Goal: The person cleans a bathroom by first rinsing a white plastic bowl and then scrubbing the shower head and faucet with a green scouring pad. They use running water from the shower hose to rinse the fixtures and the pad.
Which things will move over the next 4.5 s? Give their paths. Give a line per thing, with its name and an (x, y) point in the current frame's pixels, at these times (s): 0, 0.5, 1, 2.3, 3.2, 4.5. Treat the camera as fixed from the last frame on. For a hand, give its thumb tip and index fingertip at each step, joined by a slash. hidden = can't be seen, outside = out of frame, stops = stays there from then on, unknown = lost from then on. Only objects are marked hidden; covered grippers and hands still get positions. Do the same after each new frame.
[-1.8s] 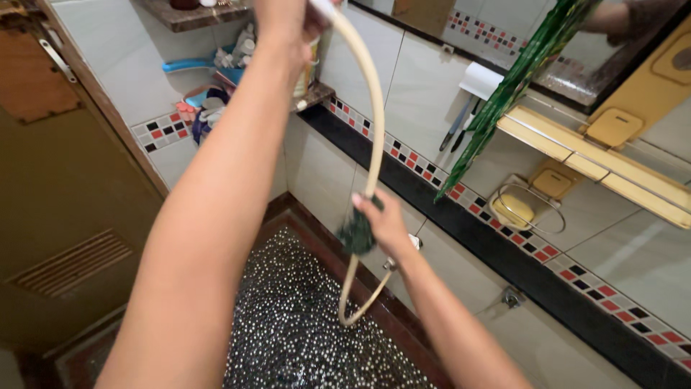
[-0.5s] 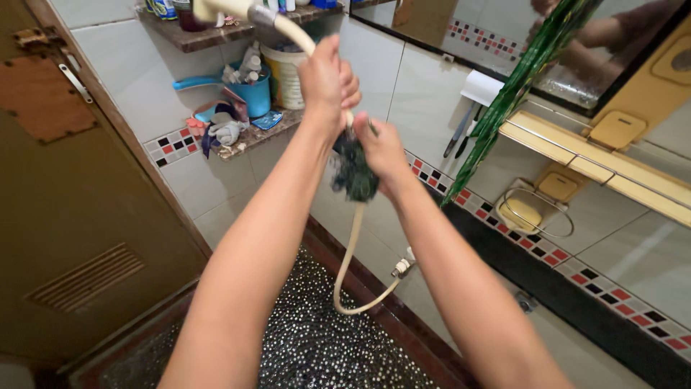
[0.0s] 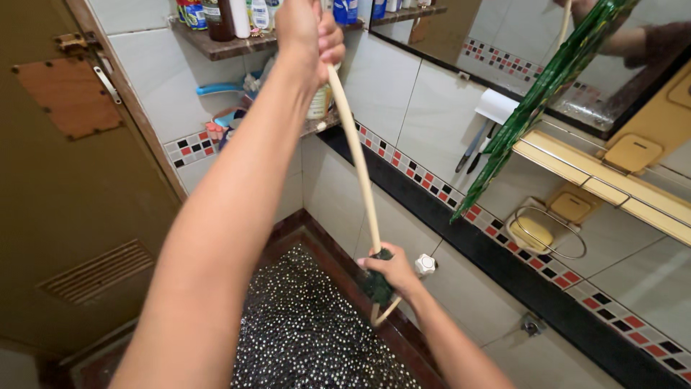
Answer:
cream spray head with hose: (345, 113) (366, 112) hidden (274, 234) (257, 298) (262, 315)
dark green scouring pad: (377, 281) (364, 204) (398, 270) (360, 314) (326, 342) (364, 343)
left hand: outside/(311, 13) (349, 6)/(343, 37) unknown
right hand: (359, 258)/(367, 254) (356, 176)/(361, 177) (386, 249)/(392, 248) (344, 308)/(347, 302) (310, 341)/(317, 339) (371, 349)/(365, 344)

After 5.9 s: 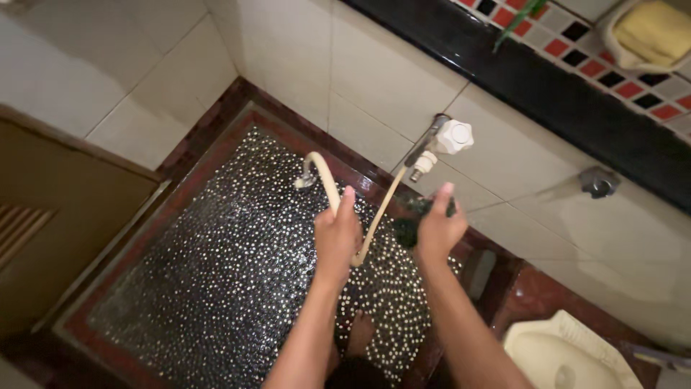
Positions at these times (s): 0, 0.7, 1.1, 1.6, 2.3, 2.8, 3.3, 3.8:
cream spray head with hose: (326, 178) (334, 192) (350, 167) (339, 170) (348, 169) (346, 172) (340, 192) (365, 185)
dark green scouring pad: (412, 225) (412, 187) (424, 201) (405, 190) (413, 234) (436, 201) (413, 208) (545, 178)
left hand: (348, 190)/(349, 226) (348, 205)/(340, 238) (359, 197)/(342, 224) (352, 191)/(334, 216) (356, 193)/(336, 218) (355, 200)/(335, 222) (355, 212)/(336, 232) (370, 204)/(362, 229)
right hand: (445, 185)/(432, 192) (421, 167)/(419, 173) (419, 164)/(414, 167) (421, 174)/(424, 181) (406, 213)/(410, 218) (466, 194)/(447, 182) (421, 183)/(421, 193) (573, 145)/(577, 153)

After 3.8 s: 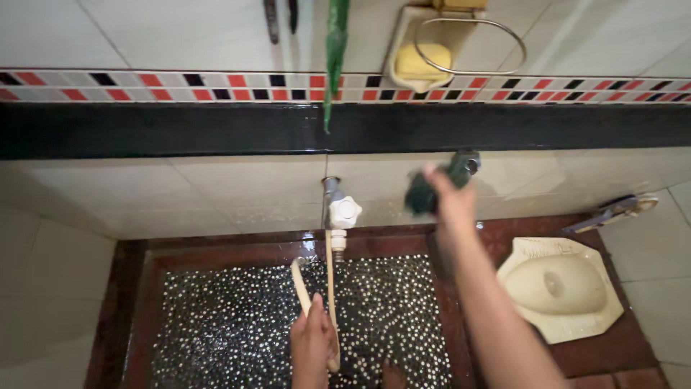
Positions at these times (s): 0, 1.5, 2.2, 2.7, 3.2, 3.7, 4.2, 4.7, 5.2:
cream spray head with hose: (300, 285) (432, 302) (442, 332) outside (358, 373) outside (405, 322) (642, 368) outside
dark green scouring pad: (426, 190) (437, 137) hidden hidden hidden hidden hidden hidden hidden
left hand: (314, 298)/(322, 325) (443, 353)/(446, 338) (394, 275)/(410, 284) (356, 362)/(362, 356) (324, 340)/(330, 336) outside (399, 315)/(412, 321) outside outside
right hand: (427, 168)/(434, 165) (450, 323)/(454, 324) outside outside outside outside outside outside outside

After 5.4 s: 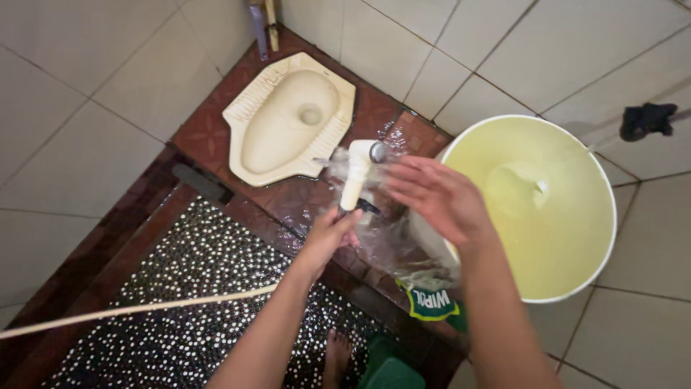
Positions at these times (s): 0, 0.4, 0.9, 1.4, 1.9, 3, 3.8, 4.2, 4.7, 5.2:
cream spray head with hose: (355, 178) (346, 203) (340, 190) (346, 180) (335, 173) (323, 174) (345, 139) (345, 131) (362, 141) (404, 204)
left hand: (357, 217)/(358, 219) (347, 216)/(343, 209) (344, 203)/(341, 196) (357, 183)/(354, 178) (348, 184)/(344, 181) (338, 179)/(340, 187) (355, 164)/(349, 144) (358, 154)/(350, 135) (369, 166)/(362, 148) (402, 219)/(395, 210)
right hand: (441, 178)/(420, 172) (477, 219)/(468, 220) (474, 196)/(468, 199) (426, 179)/(410, 180) (466, 207)/(460, 211) (414, 196)/(400, 195) (405, 210)/(395, 209) (492, 226)/(487, 231) (405, 208)/(404, 196) (420, 206)/(413, 191)

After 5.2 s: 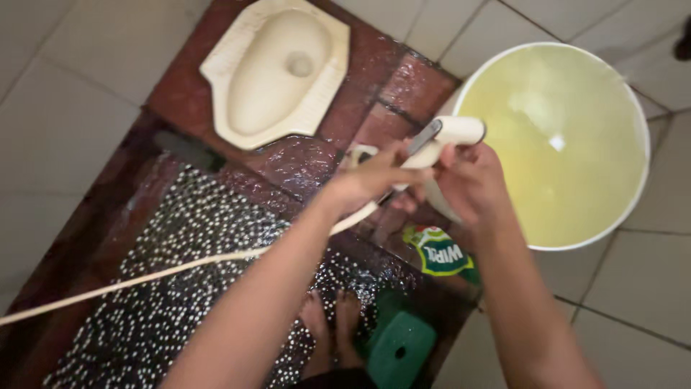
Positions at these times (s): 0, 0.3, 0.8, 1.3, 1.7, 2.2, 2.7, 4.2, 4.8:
cream spray head with hose: (429, 151) (405, 149) (380, 159) (382, 165) (364, 175) (357, 171) (326, 207) outside outside
left hand: (427, 170)/(417, 159) (410, 166)/(407, 165) (389, 171)/(388, 156) (361, 179)/(365, 153) (347, 193)/(349, 164) (346, 188)/(346, 164) (313, 220)/(301, 198) outside outside
right hand: (449, 153)/(439, 136) (507, 182)/(513, 181) (474, 143)/(455, 142) (506, 153)/(493, 156) (509, 145)/(501, 149) (456, 147)/(438, 154) (531, 173)/(530, 175) outside outside

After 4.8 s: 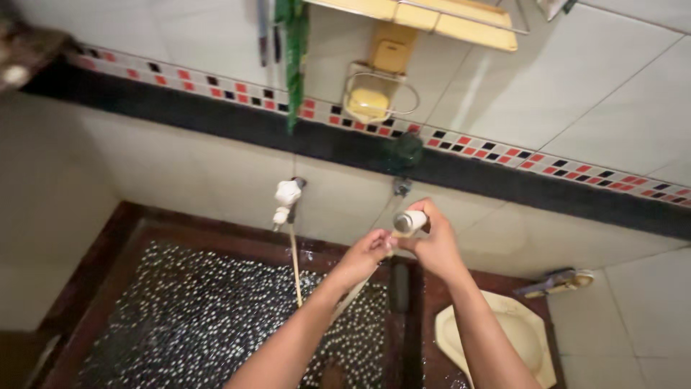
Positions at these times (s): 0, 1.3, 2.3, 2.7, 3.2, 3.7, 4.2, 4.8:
cream spray head with hose: (406, 227) (379, 225) (255, 226) (267, 198) (261, 191) stops
dark green scouring pad: (404, 151) (404, 151) (404, 151) (404, 151) (404, 151) (433, 176) (440, 198) (425, 183)
left hand: (391, 244)/(394, 239) (374, 237)/(373, 224) (250, 218)/(251, 219) (285, 195)/(288, 202) (274, 175)/(254, 174) (394, 208)/(382, 202) (410, 198)/(404, 203) (381, 225)/(380, 232)
right hand: (395, 241)/(407, 217) (392, 225)/(376, 198) (330, 227)/(330, 217) (351, 247)/(349, 237) (427, 173)/(437, 163) (431, 184)/(441, 174) (441, 200)/(446, 197) (421, 193)/(426, 184)

